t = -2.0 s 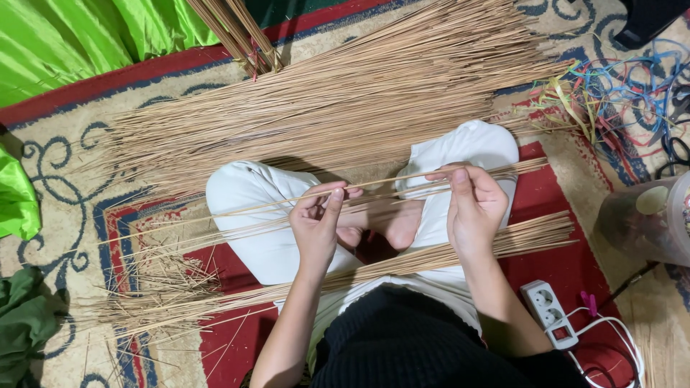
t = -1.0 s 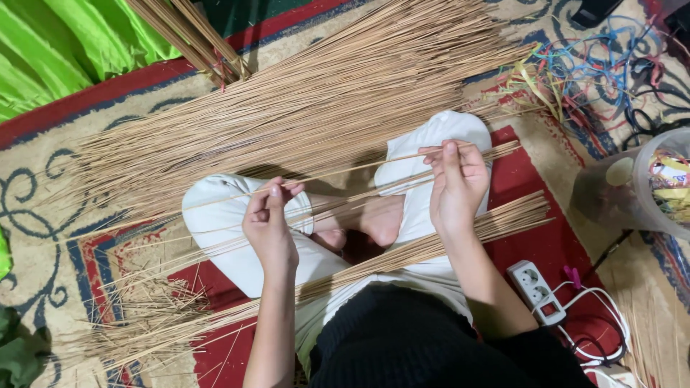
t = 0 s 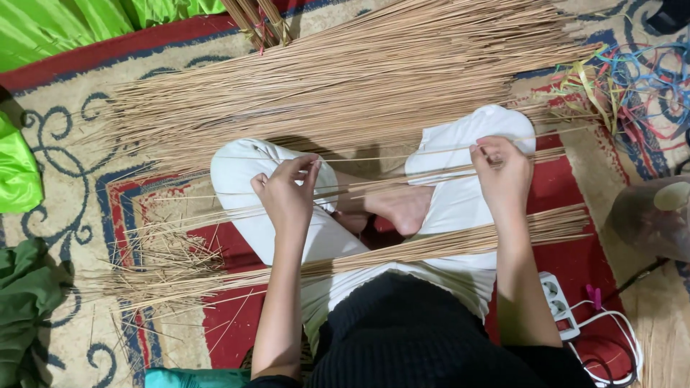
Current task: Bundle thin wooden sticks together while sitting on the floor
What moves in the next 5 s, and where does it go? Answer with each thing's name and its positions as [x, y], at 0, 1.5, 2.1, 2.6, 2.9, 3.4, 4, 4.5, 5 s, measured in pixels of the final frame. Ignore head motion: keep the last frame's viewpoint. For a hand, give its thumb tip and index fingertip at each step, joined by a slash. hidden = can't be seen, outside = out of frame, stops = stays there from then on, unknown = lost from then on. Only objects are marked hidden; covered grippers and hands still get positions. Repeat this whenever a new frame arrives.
left hand: [318, 164]/[316, 159] [339, 195]/[338, 191] [335, 186]/[334, 183] [336, 181]/[337, 180] [341, 192]/[337, 184] [337, 205]/[334, 198] stops
right hand: [473, 149]/[478, 144] [461, 168]/[458, 166] [449, 175]/[448, 169] [449, 175]/[450, 168] [452, 169]/[455, 158] [441, 186]/[445, 174] [444, 183]/[448, 174] [444, 178]/[448, 171] [441, 188]/[439, 177]

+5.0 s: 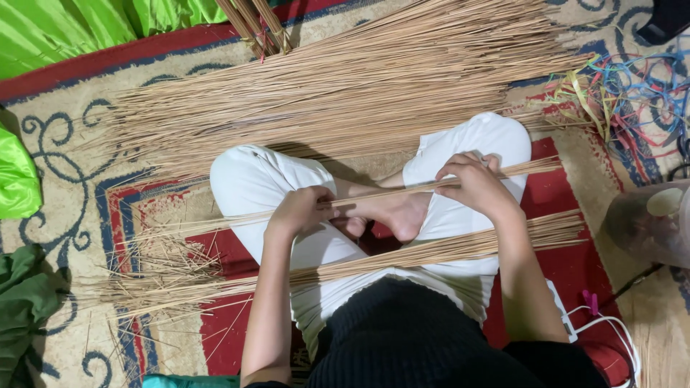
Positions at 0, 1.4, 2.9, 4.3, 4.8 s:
single thin wooden stick: hidden hidden [303, 172] [317, 197] [301, 195]
left hand: [339, 213]/[335, 202] [334, 118]/[333, 122] [323, 170]/[309, 157] [370, 193]/[363, 190] [364, 190]/[357, 186]
right hand: [440, 193]/[438, 182] [424, 106]/[423, 109] [464, 157]/[456, 153] [423, 192]/[436, 181] [419, 189]/[419, 182]

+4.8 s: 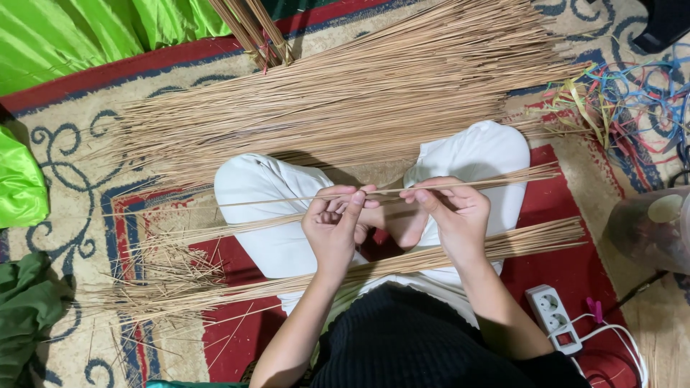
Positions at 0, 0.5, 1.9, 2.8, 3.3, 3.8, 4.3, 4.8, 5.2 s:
single thin wooden stick: [302, 198] [289, 211] [284, 209] [284, 208] [303, 185] [286, 196] [280, 197] stops
left hand: [363, 193]/[356, 189] [366, 194]/[361, 191] [364, 195]/[359, 192] [363, 194]/[357, 191] [333, 182]/[325, 174] [356, 189]/[352, 182] stops
right hand: [415, 192]/[415, 185] [414, 187]/[412, 187] [414, 192]/[416, 184] [405, 198]/[403, 196] [491, 171]/[476, 165] [450, 186]/[437, 181] [479, 181]/[445, 181] [445, 185]/[443, 176] [462, 180]/[441, 179]

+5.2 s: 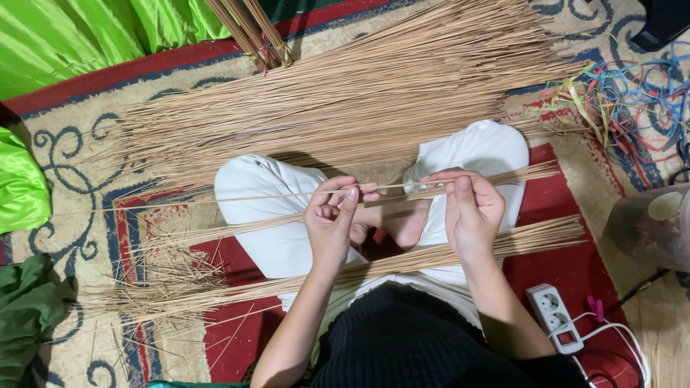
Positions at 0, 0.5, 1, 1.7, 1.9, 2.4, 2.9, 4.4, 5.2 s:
single thin wooden stick: [275, 196] [288, 193] [345, 178] [401, 180] [421, 168] [425, 177] [412, 179] [466, 189] [481, 182]
left hand: [356, 190]/[354, 178] [350, 188]/[353, 179] [327, 181]/[331, 171] [351, 186]/[353, 175] [318, 174]/[321, 168] [323, 177]/[330, 172] [351, 184]/[354, 178] [340, 191]/[359, 185] [366, 189]/[371, 183]
right hand: [460, 178]/[439, 178] [443, 179]/[438, 179] [471, 163]/[471, 164] [439, 175]/[444, 177] [471, 162]/[476, 164] [467, 166]/[458, 175] [464, 169]/[451, 175] [442, 185]/[437, 187] [432, 183]/[439, 187]

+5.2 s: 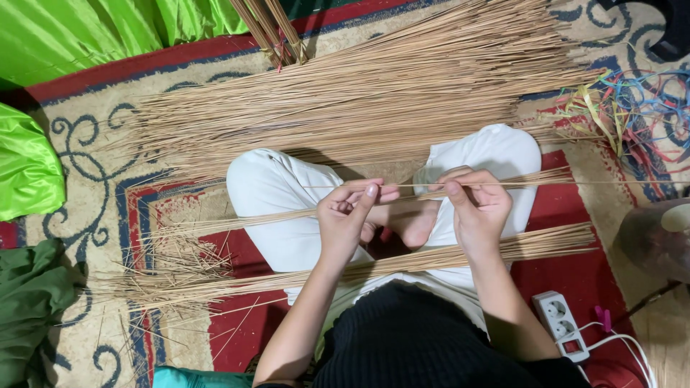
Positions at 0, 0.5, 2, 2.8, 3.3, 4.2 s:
single thin wooden stick: [496, 183] [501, 200] [502, 179] [500, 175] [490, 169] [474, 170]
left hand: [380, 186]/[385, 180] [367, 191]/[372, 184] [329, 182]/[337, 174] [340, 180]/[352, 177] [323, 173]/[341, 169] [317, 170]/[340, 169]
right hand: [446, 182]/[452, 188] [444, 186]/[447, 191] [468, 180]/[464, 182] [470, 176]/[467, 176] [489, 168]/[481, 172] [493, 165]/[484, 170]

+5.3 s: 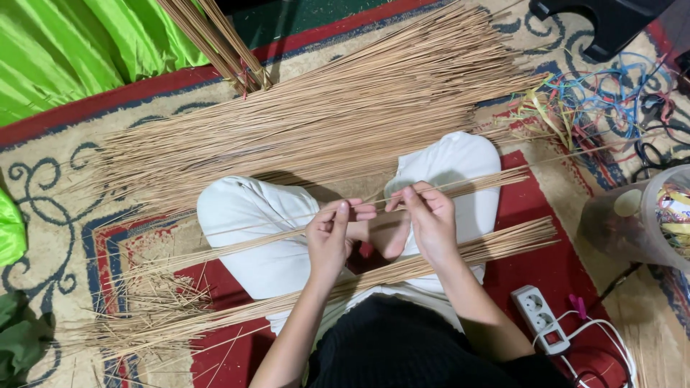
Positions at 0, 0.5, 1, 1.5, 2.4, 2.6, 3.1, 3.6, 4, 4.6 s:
single thin wooden stick: [437, 188] [431, 182] [406, 185] [339, 187] [278, 204] [268, 200] [260, 204] [256, 207] stops
left hand: [345, 200]/[362, 201] [328, 197]/[346, 199] [332, 196]/[346, 195] [275, 187]/[301, 185] [316, 194]/[345, 202] [292, 192]/[315, 189] [323, 194]/[332, 191] stops
right hand: [406, 188]/[396, 195] [410, 182]/[398, 186] [422, 176]/[413, 183] [441, 170]/[430, 175] [409, 188]/[394, 192] [431, 181]/[415, 184] [426, 190]/[407, 181] [412, 187]/[411, 180] [410, 186]/[410, 188] [418, 186]/[418, 183]

